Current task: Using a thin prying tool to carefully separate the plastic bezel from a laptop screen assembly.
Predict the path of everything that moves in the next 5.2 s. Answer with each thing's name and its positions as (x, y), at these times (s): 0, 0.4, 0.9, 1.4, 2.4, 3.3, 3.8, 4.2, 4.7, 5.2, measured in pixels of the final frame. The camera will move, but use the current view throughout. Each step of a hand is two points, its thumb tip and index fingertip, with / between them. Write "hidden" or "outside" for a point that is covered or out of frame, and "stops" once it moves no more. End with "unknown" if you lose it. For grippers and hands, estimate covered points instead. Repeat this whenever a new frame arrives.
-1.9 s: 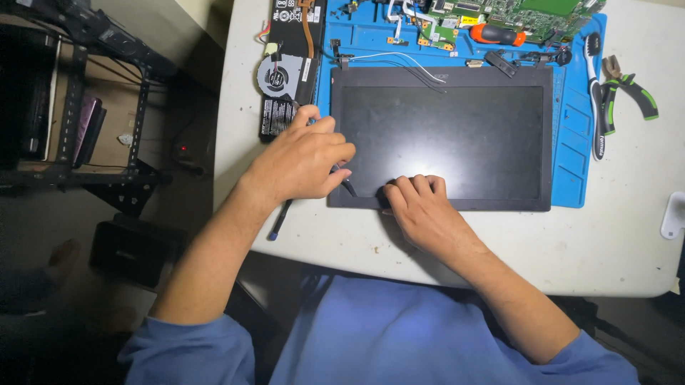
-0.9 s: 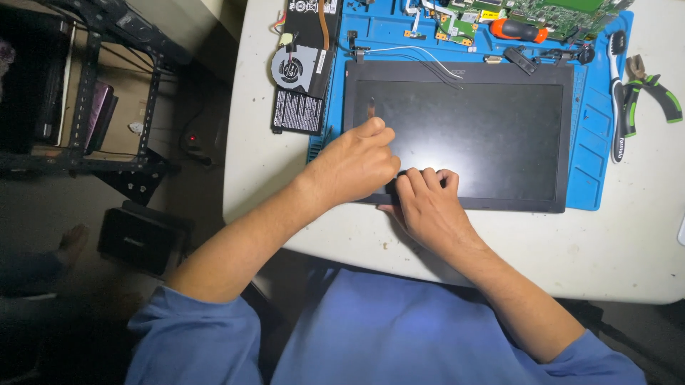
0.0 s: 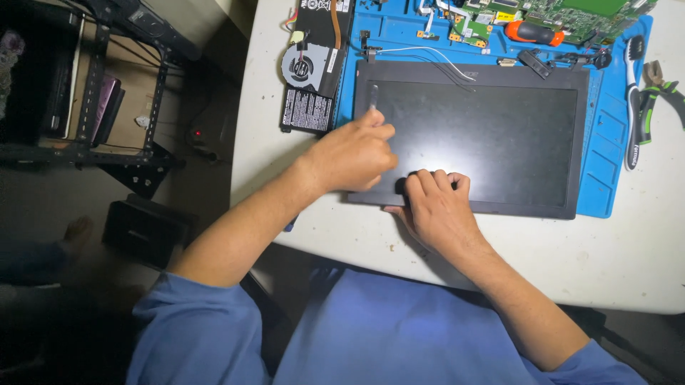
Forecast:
thin metal prying tool: (374, 134) (348, 125) (282, 145) (343, 145) (350, 138) (362, 122) (360, 126) stops
left hand: (378, 168)/(375, 170) (374, 137)/(366, 140) (309, 136)/(299, 148) (364, 146)/(350, 162) (363, 139)/(348, 163) (366, 124)/(353, 111) (366, 126)/(353, 113) (366, 129)/(353, 116) stops
right hand: (391, 210)/(414, 196) (390, 210)/(412, 197) (396, 200)/(411, 191) (393, 175)/(394, 158) (369, 149)/(374, 83) (374, 139)/(388, 84) (382, 141)/(421, 86) (390, 148)/(446, 84) (412, 153)/(476, 83) (438, 146)/(500, 85)

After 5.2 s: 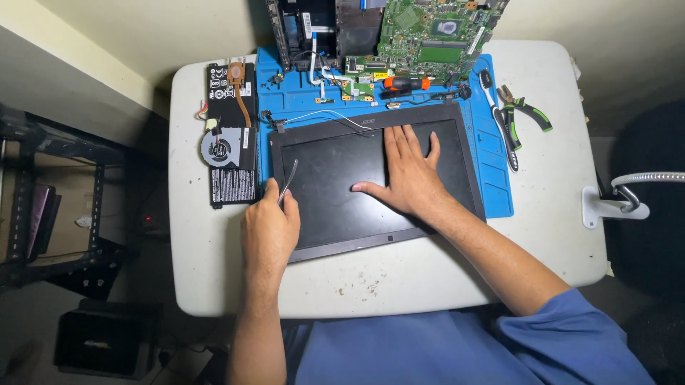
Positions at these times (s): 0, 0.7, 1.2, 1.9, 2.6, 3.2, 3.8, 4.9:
small black rectangular plastic piece: (398, 94) (398, 94) (398, 94) (408, 98) (483, 96) stops
right hand: (354, 192)/(391, 131) (376, 186)/(422, 123) (417, 140)/(416, 130) (399, 101)/(417, 83) (497, 105)/(506, 99) (405, 135)/(417, 105) (439, 121)/(450, 105) (464, 139)/(471, 141)

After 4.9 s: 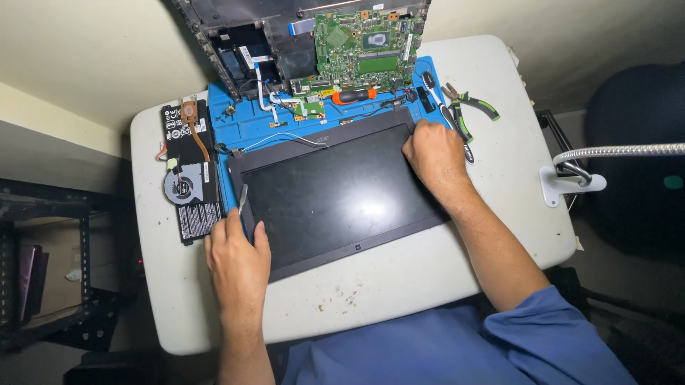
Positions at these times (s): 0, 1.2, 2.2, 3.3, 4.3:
thin metal prying tool: (240, 212) (358, 141) (366, 145) (380, 134) (378, 146)
left hand: (259, 226)/(240, 207) (366, 134)/(354, 138) (358, 144)/(358, 136) (384, 136)/(386, 141) (375, 150)/(378, 149)

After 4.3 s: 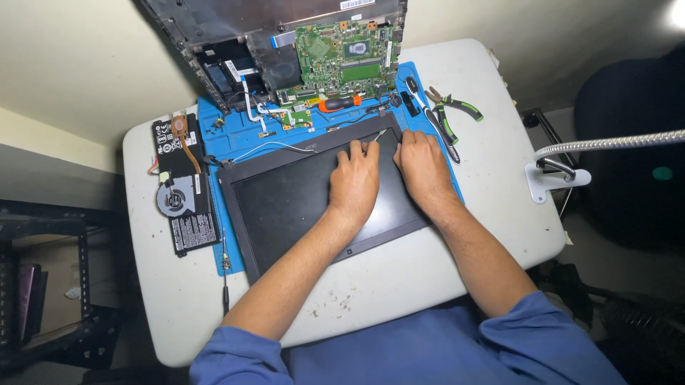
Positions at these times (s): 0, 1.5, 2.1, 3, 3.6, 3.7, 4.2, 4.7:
thin metal prying tool: (366, 149) (368, 155) (364, 157) (353, 150) (359, 138) (359, 137) (353, 142) (361, 142)
right hand: (402, 147)/(407, 139) (403, 149)/(408, 141) (404, 149)/(409, 138) (403, 148)/(408, 137) (386, 135)/(398, 114) (384, 133)/(395, 114) (389, 129)/(394, 113) (394, 127)/(395, 114)

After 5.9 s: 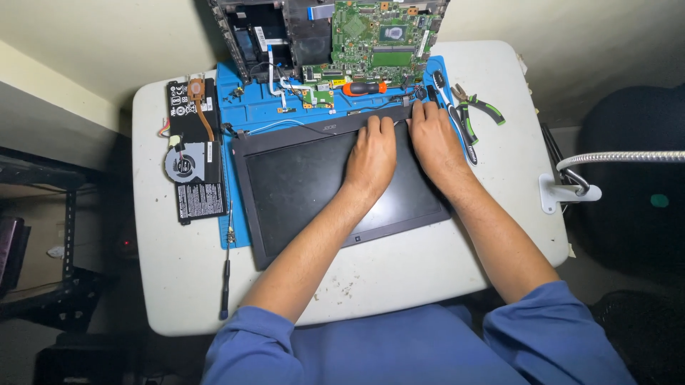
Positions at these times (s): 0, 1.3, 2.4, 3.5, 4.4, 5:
thin metal prying tool: (383, 127) (383, 131) (385, 136) (387, 159) (392, 158) (392, 161)
left hand: (380, 137)/(385, 131) (382, 135)/(386, 132) (381, 136)/(383, 139) (389, 161)/(382, 161) (393, 162)/(386, 163) (395, 165)/(388, 165)
right hand: (409, 121)/(417, 102) (412, 120)/(422, 99) (422, 138)/(439, 126) (423, 152)/(443, 140) (428, 163)/(435, 158) (427, 162)/(438, 158)

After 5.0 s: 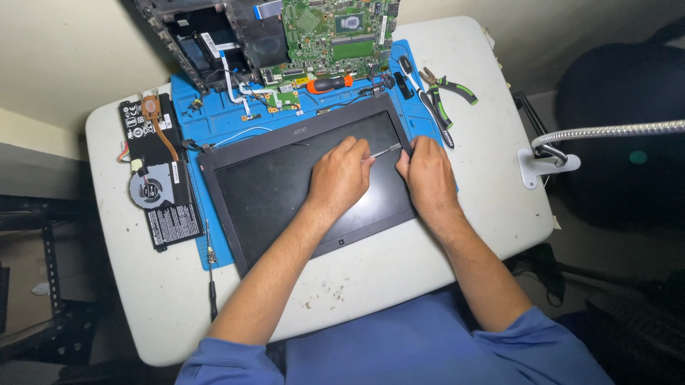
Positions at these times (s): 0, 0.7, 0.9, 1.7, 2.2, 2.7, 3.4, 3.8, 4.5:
thin metal prying tool: (367, 158) (371, 147) (380, 149) (370, 177) (373, 182) (381, 177) (383, 182) (367, 188) (381, 197)
left hand: (371, 161)/(363, 163) (384, 146)/(381, 146) (385, 139)/(386, 143) (368, 177)/(366, 184) (373, 186)/(369, 186) (382, 178)/(384, 181) (389, 185)/(385, 182) (372, 190)/(369, 194) (381, 200)/(380, 201)
right hand: (405, 153)/(415, 148) (405, 153)/(416, 146) (406, 154)/(415, 146) (404, 153)/(413, 153) (407, 160)/(415, 155) (416, 183)/(423, 177) (417, 183)/(425, 177) (419, 197)/(427, 189) (420, 193)/(428, 187)

